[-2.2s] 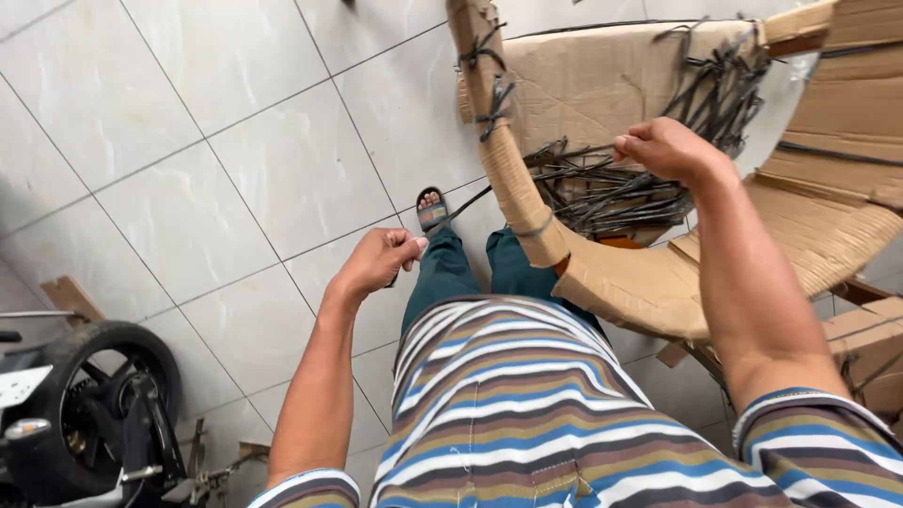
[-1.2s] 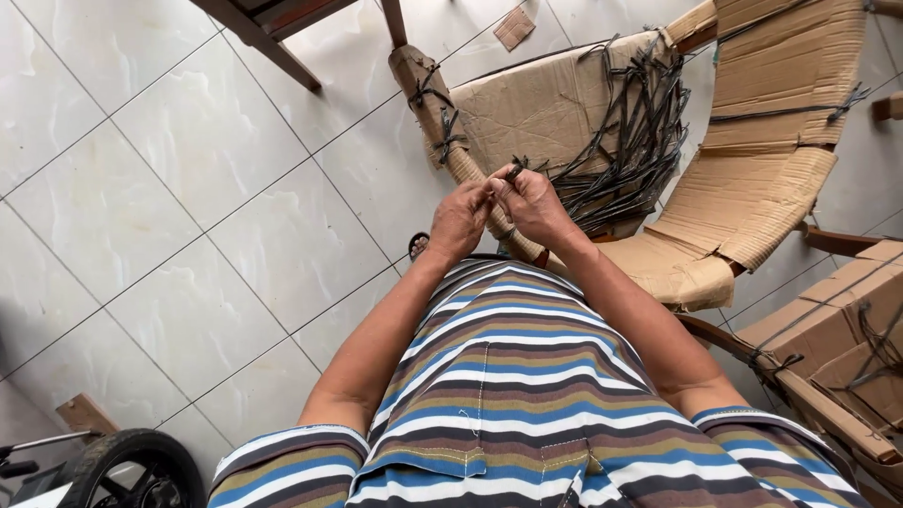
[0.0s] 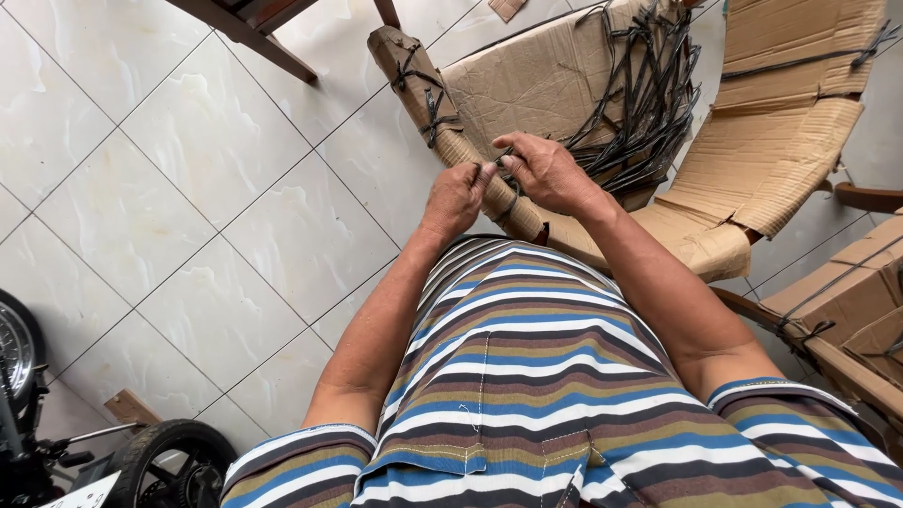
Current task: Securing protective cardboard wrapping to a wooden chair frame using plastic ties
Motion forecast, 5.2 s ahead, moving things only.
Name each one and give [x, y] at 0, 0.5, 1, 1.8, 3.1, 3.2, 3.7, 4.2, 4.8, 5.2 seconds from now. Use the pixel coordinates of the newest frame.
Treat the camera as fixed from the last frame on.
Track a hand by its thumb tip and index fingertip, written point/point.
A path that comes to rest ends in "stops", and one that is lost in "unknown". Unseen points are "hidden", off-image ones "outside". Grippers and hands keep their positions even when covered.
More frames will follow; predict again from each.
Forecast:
black plastic tie: [498, 161] [485, 170] [476, 177] [485, 191] [515, 172] [507, 166] [481, 154] [475, 147] [479, 162] [480, 158]
left hand: [494, 164]/[479, 191] [480, 157]/[481, 185] [467, 144]/[466, 180] [489, 201]/[478, 191] [504, 181]/[501, 172] [502, 173]/[499, 178] [496, 167]/[493, 182] [472, 162]/[471, 141] [481, 185]/[476, 143] [472, 184]/[476, 148]
right hand: [505, 159]/[494, 142] [496, 183]/[484, 149] [473, 181]/[477, 156] [483, 190]/[493, 196] [544, 163]/[549, 171] [523, 146]/[523, 158] [497, 163]/[487, 163] [487, 167]/[486, 168] [490, 176]/[482, 167] [490, 177]/[487, 178]

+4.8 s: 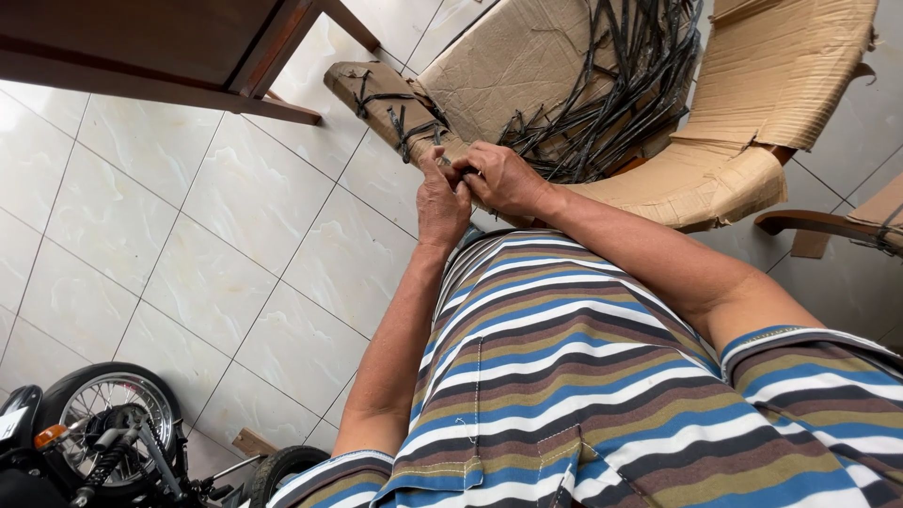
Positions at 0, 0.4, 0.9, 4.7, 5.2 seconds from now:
black plastic tie: [451, 167] [452, 162] [460, 165] [473, 162] [473, 162]
left hand: [462, 186]/[443, 149] [454, 188]/[444, 153] [456, 184]/[462, 180] [516, 291]/[511, 294] [535, 278]/[533, 280]

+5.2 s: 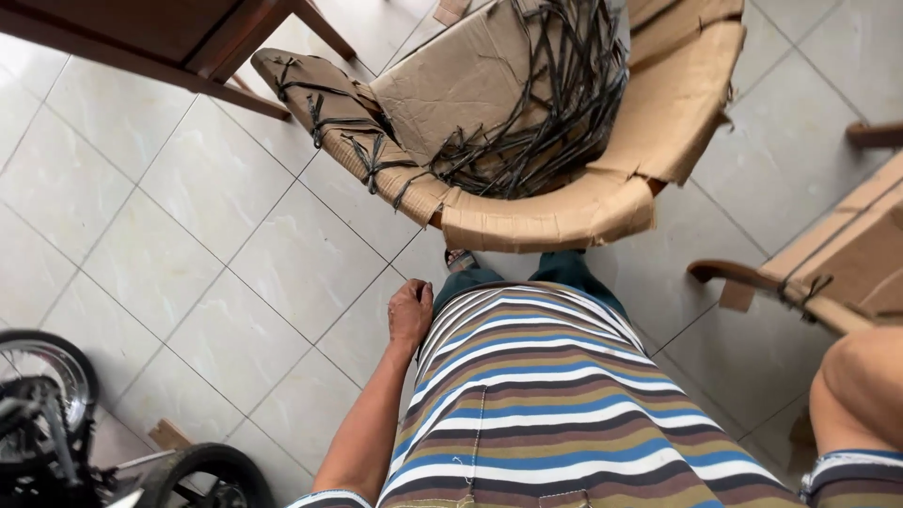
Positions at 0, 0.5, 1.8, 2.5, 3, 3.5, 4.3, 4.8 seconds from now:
black plastic tie: hidden hidden [525, 74] [529, 61] [606, 116] [647, 151] [612, 208] [630, 140]
left hand: [426, 285]/[427, 288] [459, 212]/[420, 228] [460, 212]/[424, 227] [459, 203]/[426, 221] [570, 134]/[590, 129] [484, 191]/[503, 189] [581, 207]/[593, 183] [550, 216]/[513, 214]

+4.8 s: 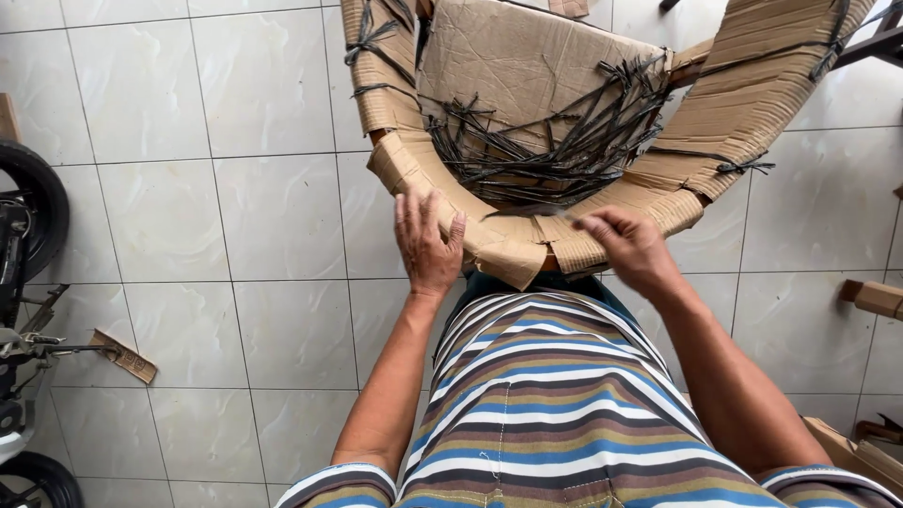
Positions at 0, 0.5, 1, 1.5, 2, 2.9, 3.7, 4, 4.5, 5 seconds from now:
black plastic tie: [553, 213] [740, 167] [761, 210] [785, 337] outside [732, 151] [666, 115] [660, 77] [832, 88] [854, 80]
left hand: [458, 217]/[435, 191] [448, 205]/[389, 191] [472, 210]/[473, 192] [507, 207]/[494, 202] [642, 214]/[618, 210] [678, 133]/[660, 141] [668, 112]/[672, 119] [694, 56]/[696, 67] [831, 85]/[819, 96] [845, 95]/[826, 112]
right hand: [586, 223]/[578, 225] [809, 42]/[790, 53] [860, 121]/[837, 129] outside outside [735, 152]/[728, 158] [699, 176]/[694, 187] [743, 146]/[736, 160] [861, 123]/[851, 137] [884, 70]/[880, 56]

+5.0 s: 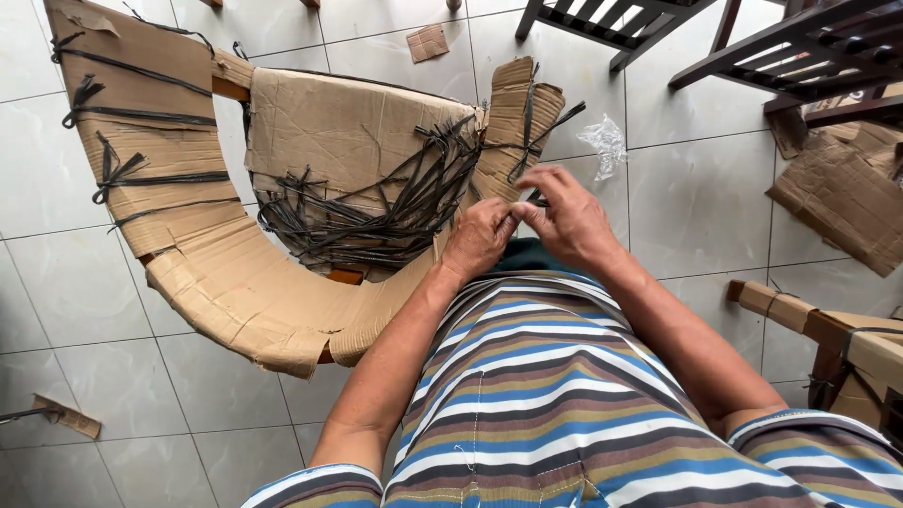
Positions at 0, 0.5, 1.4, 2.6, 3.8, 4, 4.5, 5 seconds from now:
black plastic tie: [516, 202] [543, 214] [518, 222] [515, 213] [505, 219] [507, 217] [556, 235] [519, 202]
left hand: [521, 210]/[519, 220] [512, 204]/[498, 219] [504, 201]/[496, 212] [511, 185]/[502, 205] [493, 221]/[484, 221] [479, 209]/[473, 213] [518, 215]/[519, 213] [512, 214]/[508, 216]
right hand: [519, 204]/[520, 188] [561, 221]/[555, 210] [517, 236]/[529, 196] [512, 221]/[517, 203] [506, 217]/[501, 218] [533, 215]/[528, 217] [589, 242]/[580, 253] [534, 205]/[524, 191]

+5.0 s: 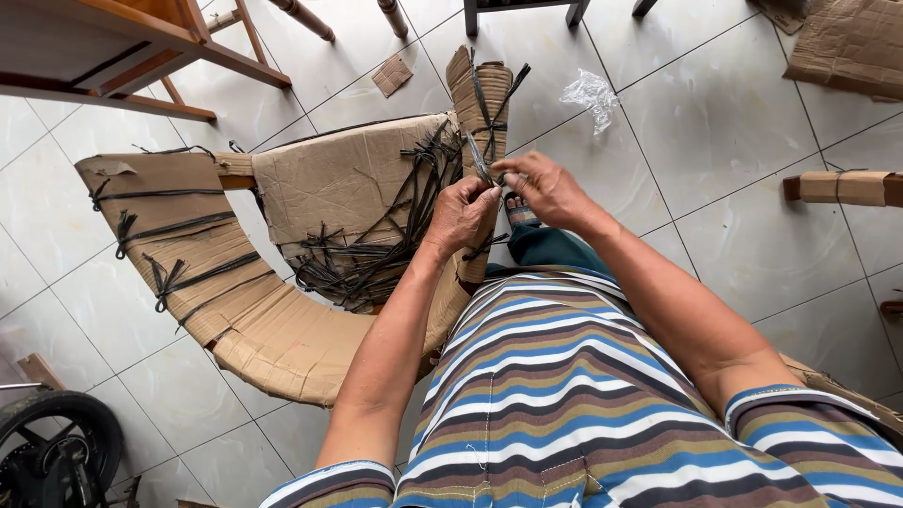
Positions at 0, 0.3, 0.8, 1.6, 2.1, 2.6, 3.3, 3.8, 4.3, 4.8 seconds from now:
black plastic tie: [490, 175] [488, 180] [486, 174] [487, 188] [480, 187] [489, 196] [488, 149] stops
black plastic tie: hidden hidden hidden hidden hidden hidden hidden hidden [393, 213] [333, 238]
left hand: [497, 191]/[496, 194] [490, 184]/[492, 189] [489, 193]/[471, 161] [482, 190]/[480, 183] [486, 199]/[483, 202] [470, 214]/[467, 214] [395, 332]/[393, 340] [385, 335]/[378, 337] [378, 331]/[373, 329] [388, 335]/[378, 332]
right hand: [507, 173]/[495, 165] [501, 185]/[497, 189] [497, 181]/[497, 181] [491, 193]/[490, 199] [490, 188]/[492, 192] [503, 173]/[510, 182] [461, 150]/[464, 149] [404, 229]/[400, 227] [416, 223]/[408, 224] [347, 234]/[351, 233]

